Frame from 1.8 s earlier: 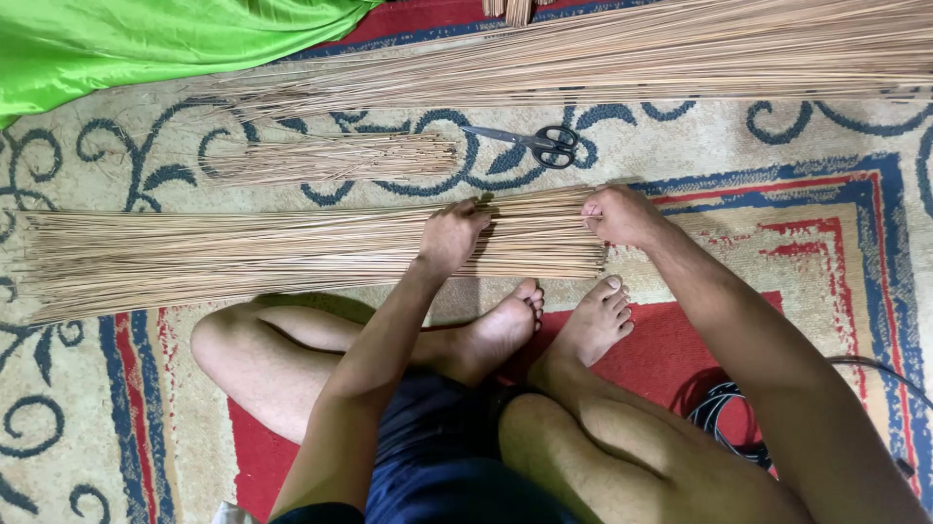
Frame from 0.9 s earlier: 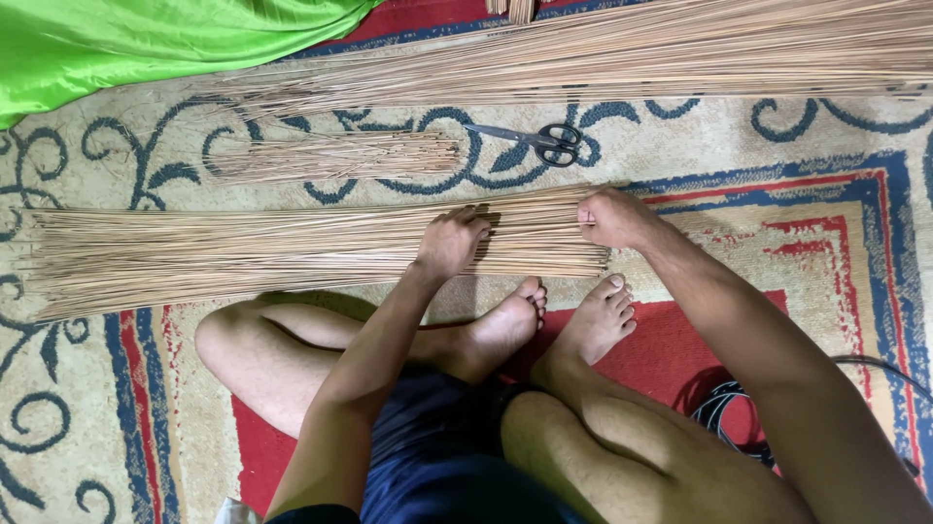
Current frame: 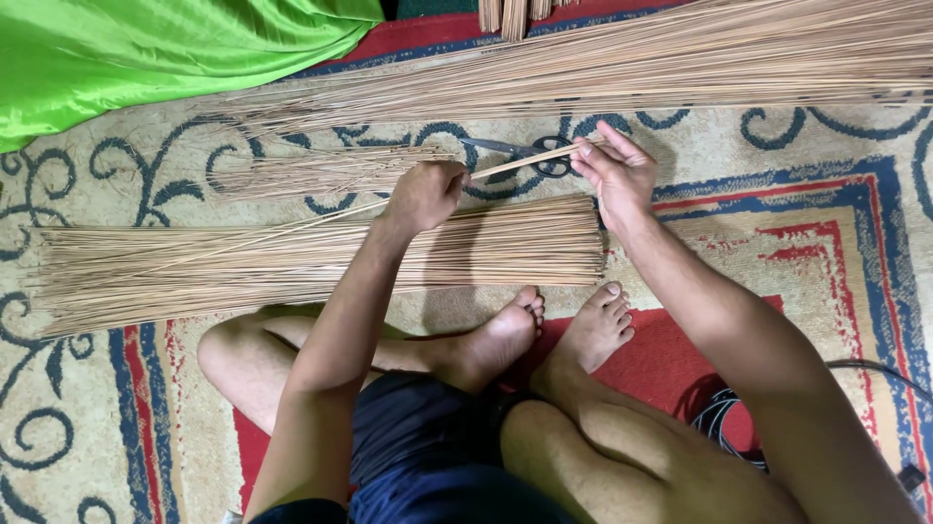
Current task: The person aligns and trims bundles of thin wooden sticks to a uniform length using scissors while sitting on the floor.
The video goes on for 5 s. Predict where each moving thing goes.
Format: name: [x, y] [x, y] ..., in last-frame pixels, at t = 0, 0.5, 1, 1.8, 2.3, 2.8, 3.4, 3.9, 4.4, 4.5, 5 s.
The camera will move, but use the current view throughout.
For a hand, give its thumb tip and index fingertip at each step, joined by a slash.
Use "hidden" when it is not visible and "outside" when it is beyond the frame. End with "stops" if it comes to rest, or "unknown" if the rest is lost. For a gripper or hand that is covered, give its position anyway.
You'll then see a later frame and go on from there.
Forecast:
small bunch of thin sticks: [357, 210] [350, 206] [351, 209] [385, 217] [428, 209] [495, 216] [509, 219] [560, 206] [604, 206] [604, 203] [641, 209]
left hand: [464, 185]/[463, 188] [469, 176]/[467, 184] [486, 204]/[482, 214] [460, 218]/[463, 222] [459, 216]/[458, 218] [481, 226]/[484, 228] [481, 230]/[491, 225] [458, 226]/[464, 227] [455, 224]/[457, 225] [455, 224]/[458, 227] [465, 220]/[467, 223]
right hand: [582, 147]/[601, 122] [587, 144]/[605, 118] [542, 185]/[531, 169] [541, 215]/[537, 217] [556, 212]/[548, 212] [528, 220]/[520, 222] [521, 223]/[520, 227] [536, 214]/[539, 213] [559, 212]/[564, 215] [554, 215]/[560, 218] [551, 216]/[555, 220]

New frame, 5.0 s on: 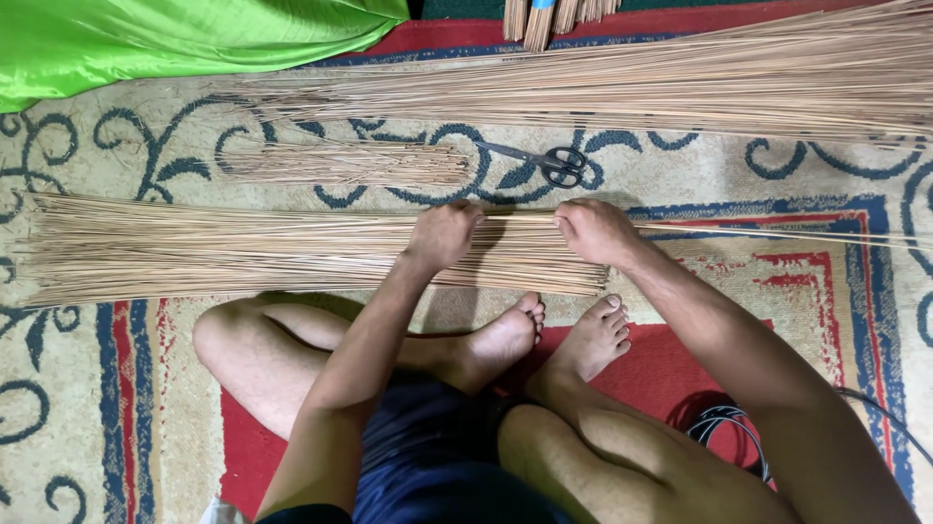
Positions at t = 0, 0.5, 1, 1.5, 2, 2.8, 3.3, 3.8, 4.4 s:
black-handled scissors: [542, 160] [542, 160] [542, 160] [542, 160] [542, 160] [541, 161] [493, 171] [475, 174] [472, 175]
small bunch of thin sticks: [649, 226] [669, 238] [686, 265] [671, 247] [683, 252] [627, 243] [636, 249] stops
left hand: [476, 223]/[478, 225] [500, 231]/[501, 233] [483, 231]/[486, 237] [484, 234]/[487, 222] [470, 200]/[475, 186] [456, 196]/[462, 185] [457, 191]/[464, 179] [466, 190]/[473, 184] [466, 190]/[476, 183]
right hand: [560, 225]/[563, 230] [535, 229]/[537, 237] [530, 245]/[532, 255] [511, 216]/[508, 226] [499, 203]/[506, 215] [558, 186]/[553, 177] [521, 189]/[535, 187] [505, 179]/[516, 171] [495, 172]/[500, 157]

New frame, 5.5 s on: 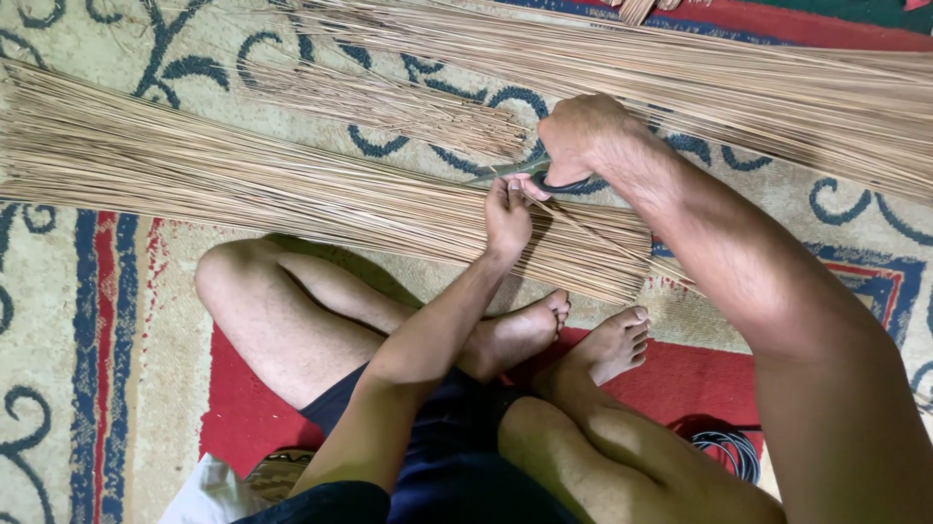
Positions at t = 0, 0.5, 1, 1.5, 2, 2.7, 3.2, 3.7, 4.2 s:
black-handled scissors: [536, 170] [542, 178] [549, 135] [603, 139] [597, 155] stops
small bunch of thin sticks: [679, 279] [676, 278] [689, 284] [685, 273] [735, 280] [699, 261] [662, 237] [609, 231] [543, 214]
left hand: [519, 182]/[530, 178] [522, 186]/[532, 179] [532, 186]/[541, 178] [501, 174]/[513, 165] [445, 152]/[453, 141] [516, 214]/[532, 207] [450, 191]/[458, 190] [511, 221]/[525, 217] [500, 211]/[498, 208]
right hand: [556, 172]/[575, 157] [558, 171]/[573, 153] [581, 152]/[598, 150] [621, 175]/[629, 163] [580, 208]/[574, 222] [562, 214]/[554, 218] [618, 233]/[612, 232] [584, 236]/[573, 233] [597, 236]/[592, 229]

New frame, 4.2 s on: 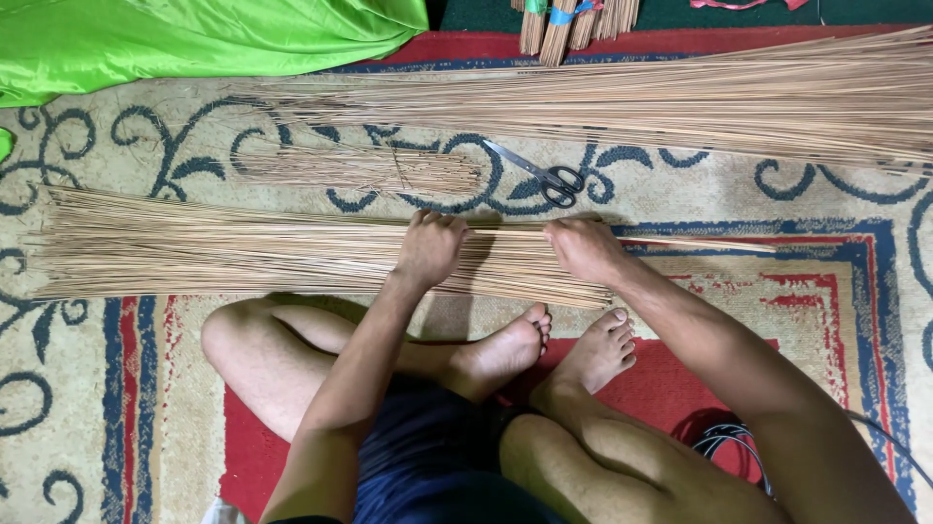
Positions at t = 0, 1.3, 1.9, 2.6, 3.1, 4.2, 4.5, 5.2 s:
small bunch of thin sticks: [503, 233] [374, 234] [383, 243] hidden hidden hidden hidden hidden
left hand: [463, 236]/[462, 235] [453, 237]/[465, 234] [473, 247]/[478, 249] [476, 247]/[471, 241] [471, 247]/[472, 226] [404, 184]/[389, 182] [395, 182]/[390, 179] [382, 144]/[388, 130]
right hand: [556, 244]/[551, 240] [598, 232]/[587, 230] [614, 249]/[607, 242] [620, 243]/[616, 232] [617, 245]/[612, 237] [528, 205]/[513, 202] [484, 176]/[473, 178] [450, 129]/[450, 123]

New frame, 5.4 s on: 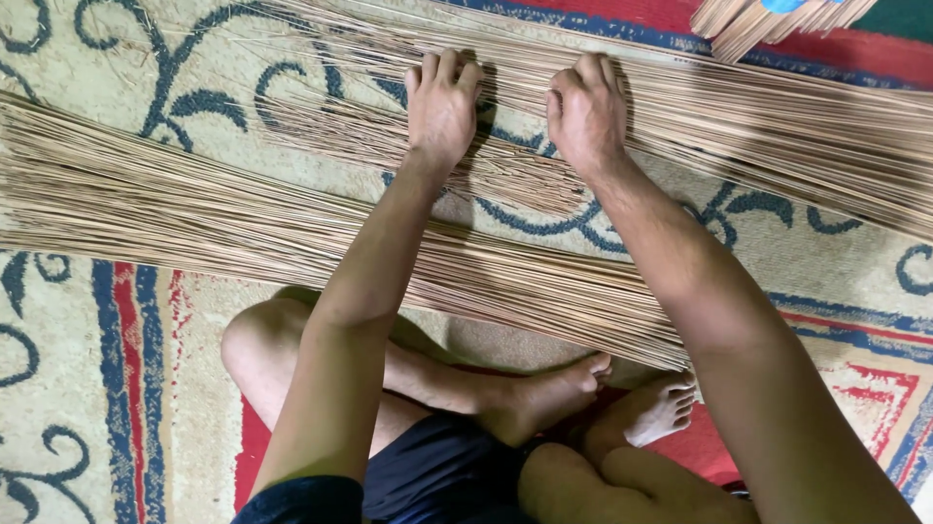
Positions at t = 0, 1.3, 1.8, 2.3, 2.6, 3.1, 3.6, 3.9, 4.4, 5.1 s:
single thin wooden stick: hidden [741, 266] [765, 321] [665, 282] [616, 285] [539, 255] [474, 261] [451, 258] [437, 251] hidden
left hand: [456, 102]/[474, 78] [511, 246]/[511, 244] [593, 300]/[599, 296] [495, 254]/[490, 249] [575, 302]/[573, 293] [518, 262]/[513, 255] [597, 300]/[606, 293] [584, 287]/[582, 280] [583, 290]/[586, 283] [585, 275]/[583, 272]
right hand: [549, 94]/[558, 84] [645, 253]/[644, 247] [656, 287]/[646, 281] [697, 293]/[695, 289] [647, 295]/[643, 289] [704, 298]/[702, 293] [633, 306]/[629, 301] [713, 306]/[709, 295] [713, 306]/[709, 298] [698, 297]/[698, 297]

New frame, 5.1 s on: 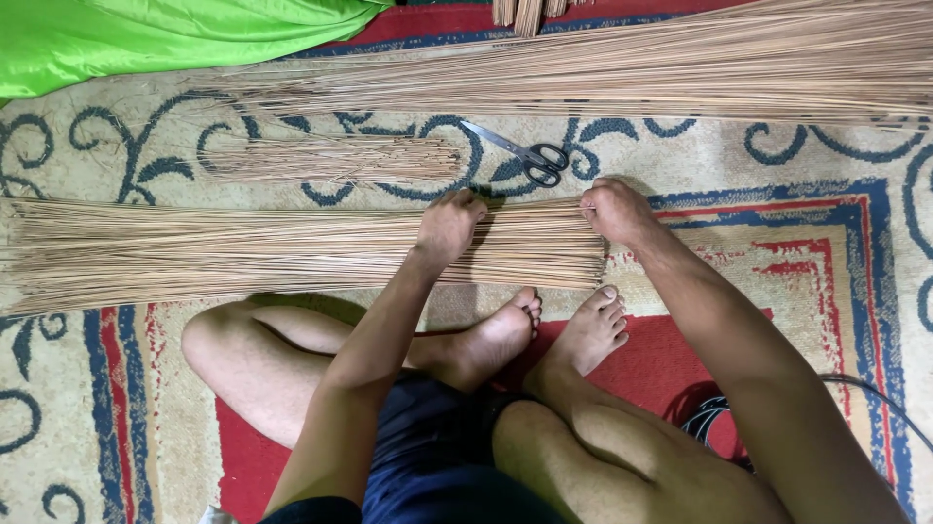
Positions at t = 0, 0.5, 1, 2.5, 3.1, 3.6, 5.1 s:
small bunch of thin sticks: hidden [351, 216] [338, 199] [343, 251] [334, 250] [370, 222] [508, 210]
left hand: [481, 217]/[480, 215] [469, 218]/[473, 215] [479, 178]/[482, 182] [487, 196]/[486, 212] [485, 200]/[488, 214] [508, 211]/[507, 219] [473, 221]/[483, 222]
right hand: [585, 213]/[586, 215] [592, 209]/[588, 204] [610, 152]/[618, 139] [605, 156]/[622, 135] [603, 161]/[614, 146] [529, 208]/[523, 205] [533, 225]/[536, 224]

